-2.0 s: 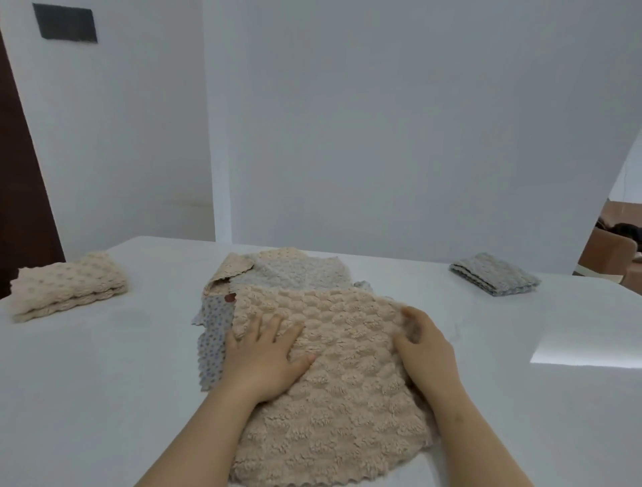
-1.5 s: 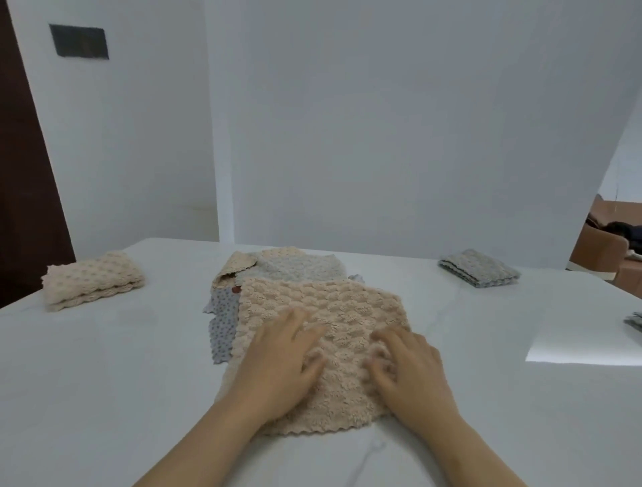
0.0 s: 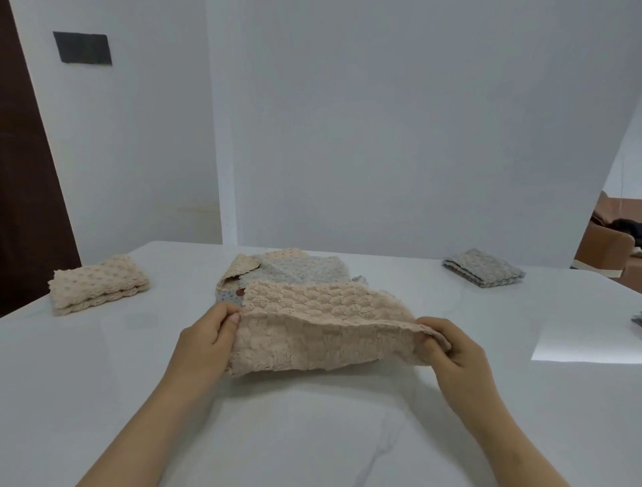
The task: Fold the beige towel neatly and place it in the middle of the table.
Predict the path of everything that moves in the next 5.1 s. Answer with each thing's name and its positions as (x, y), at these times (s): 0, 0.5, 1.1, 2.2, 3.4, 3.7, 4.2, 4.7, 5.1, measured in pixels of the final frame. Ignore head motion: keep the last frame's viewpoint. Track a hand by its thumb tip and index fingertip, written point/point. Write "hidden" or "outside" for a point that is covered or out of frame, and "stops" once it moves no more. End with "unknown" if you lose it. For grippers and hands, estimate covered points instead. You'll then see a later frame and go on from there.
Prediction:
beige checker-textured towel: (326, 331) (329, 384) (321, 366) (321, 371) (323, 353) (321, 364) (320, 360) (327, 397) (336, 378)
left hand: (236, 311)/(249, 318) (248, 340)/(258, 343) (240, 321)/(243, 317) (260, 336)/(250, 327) (236, 305)/(231, 302) (244, 324)/(240, 323) (247, 319)/(244, 315) (245, 348)/(243, 353) (245, 324)/(243, 327)
right hand: (418, 338)/(404, 333) (420, 393)/(406, 383) (405, 319)/(402, 321) (387, 329)/(387, 319) (404, 306)/(409, 312) (394, 320)/(402, 334) (393, 315)/(397, 314) (397, 351)/(400, 346) (420, 335)/(419, 335)

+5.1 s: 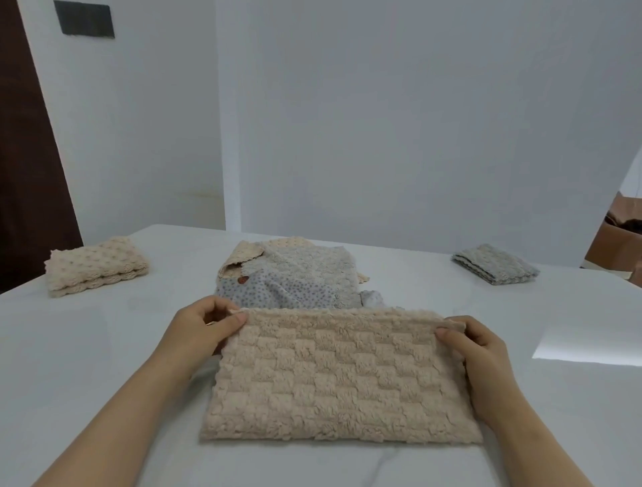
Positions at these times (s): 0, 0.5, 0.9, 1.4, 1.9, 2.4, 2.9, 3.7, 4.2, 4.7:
beige checker-textured towel: (341, 376) (339, 374) (331, 367) (331, 360) (319, 360) (337, 360) (360, 361) (317, 359) (310, 359) (297, 361)
left hand: (246, 314)/(244, 317) (248, 314)/(245, 322) (244, 311)/(242, 319) (234, 306)/(241, 306) (223, 318)/(240, 319) (339, 359)/(336, 324) (354, 363)/(349, 325) (262, 316)/(274, 319) (294, 348)/(295, 320) (258, 348)/(264, 344)
right hand: (432, 333)/(432, 334) (422, 327)/(419, 328) (413, 315)/(408, 322) (425, 307)/(431, 290) (406, 318)/(427, 293) (408, 332)/(419, 346) (437, 337)/(439, 354) (335, 295)/(326, 283) (340, 303)/(332, 294) (316, 332)/(311, 334)

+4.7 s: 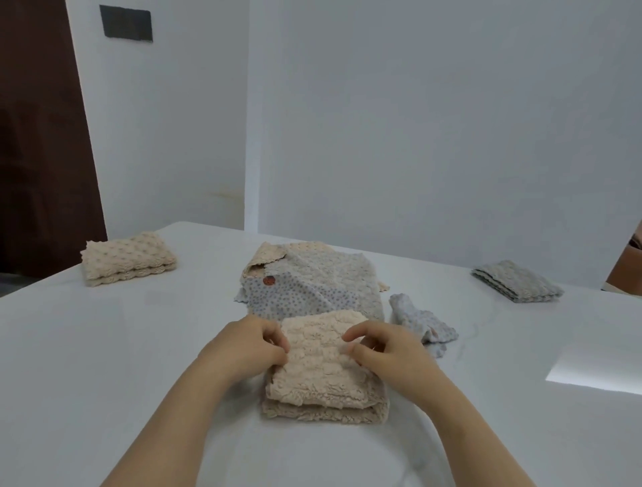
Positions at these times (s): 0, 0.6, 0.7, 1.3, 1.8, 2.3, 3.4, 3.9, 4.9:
beige checker-textured towel: (325, 365) (325, 367) (325, 367) (327, 376) (344, 379) (405, 283) (406, 263) (398, 258) (401, 254)
left hand: (286, 349)/(293, 346) (317, 342)/(319, 328) (316, 343)/(315, 324) (307, 359)/(279, 370) (306, 373)/(312, 369) (376, 288)/(373, 277) (389, 263)/(391, 256) (382, 257)/(380, 255) (383, 254)/(384, 249)
right hand: (344, 338)/(341, 339) (343, 349)/(335, 330) (342, 350)/(335, 332) (359, 368)/(379, 394) (377, 389)/(393, 370) (432, 300)/(438, 285) (424, 266)/(426, 259) (417, 261)/(415, 262) (420, 273)/(426, 267)

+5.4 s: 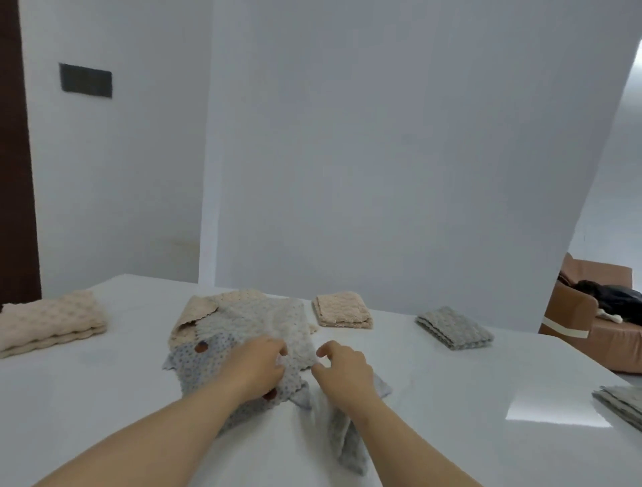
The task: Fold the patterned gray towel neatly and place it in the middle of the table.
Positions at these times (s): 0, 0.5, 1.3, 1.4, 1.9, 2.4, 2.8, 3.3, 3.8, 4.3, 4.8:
gray dotted towel with strawberry print: (219, 372) (219, 372) (241, 377) (243, 379) (251, 386) (250, 389) (241, 431) outside (249, 485) (260, 471) (253, 461)
left hand: (283, 357)/(287, 344) (249, 423)/(255, 396) (243, 401)/(244, 410) (245, 403)/(246, 411) (241, 398)/(242, 396) (230, 405)/(241, 399) (206, 384)/(210, 382) (212, 385)/(214, 402) (216, 415)/(215, 386) (235, 430)/(231, 391) outside
right hand: (315, 360)/(315, 346) (302, 445)/(299, 420) (282, 431)/(287, 375) (278, 434)/(281, 377) (293, 435)/(286, 427) (271, 453)/(274, 414) (269, 419)/(273, 403) (275, 417)/(286, 438) (283, 425)/(295, 400) (289, 413)/(303, 384) outside

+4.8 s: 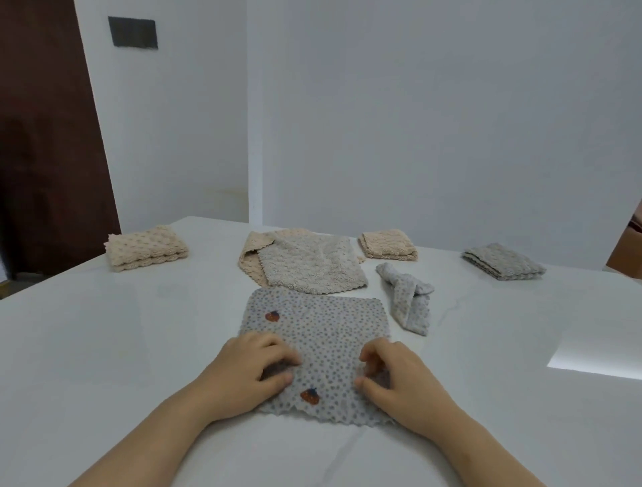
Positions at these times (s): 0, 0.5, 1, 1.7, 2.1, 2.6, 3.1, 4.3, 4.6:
gray dotted towel with strawberry print: (319, 349) (318, 343) (322, 328) (323, 350) (322, 356) (326, 350) (323, 354) stops
left hand: (299, 375)/(309, 359) (309, 415)/(316, 355) (265, 336)/(279, 313) (253, 312)/(257, 323) (252, 316)/(265, 316) (268, 290)/(269, 295) (268, 306)/(266, 311) (268, 312)/(259, 311) (270, 317)/(265, 316)
right hand: (352, 381)/(358, 368) (342, 409)/(344, 364) (392, 351)/(384, 347) (398, 334)/(418, 355) (399, 326)/(415, 352) (402, 317)/(413, 336) (395, 326)/(399, 335) (385, 330)/(392, 316) (393, 334)/(394, 332)

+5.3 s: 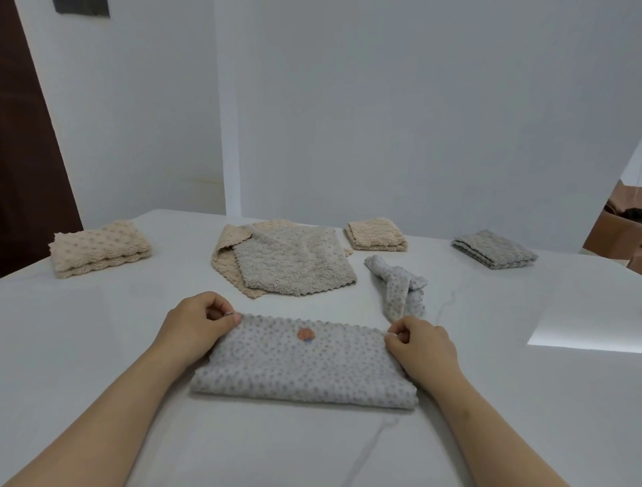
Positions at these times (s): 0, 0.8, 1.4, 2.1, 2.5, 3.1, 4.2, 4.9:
gray dotted towel with strawberry print: (308, 362) (312, 340) (316, 332) (320, 348) (314, 348) (327, 347) (346, 349) (303, 350)
left hand: (243, 313)/(234, 316) (237, 283)/(234, 286) (232, 269)/(231, 274) (275, 350)/(265, 292) (303, 339)/(307, 296) (297, 348)/(279, 312) (319, 354)/(322, 325) (279, 306)/(283, 296)
right hand: (389, 329)/(385, 330) (405, 310)/(407, 287) (414, 295)/(407, 293) (397, 352)/(377, 305) (321, 349)/(316, 319) (367, 341)/(397, 323) (415, 312)/(424, 290) (322, 287)/(313, 286)

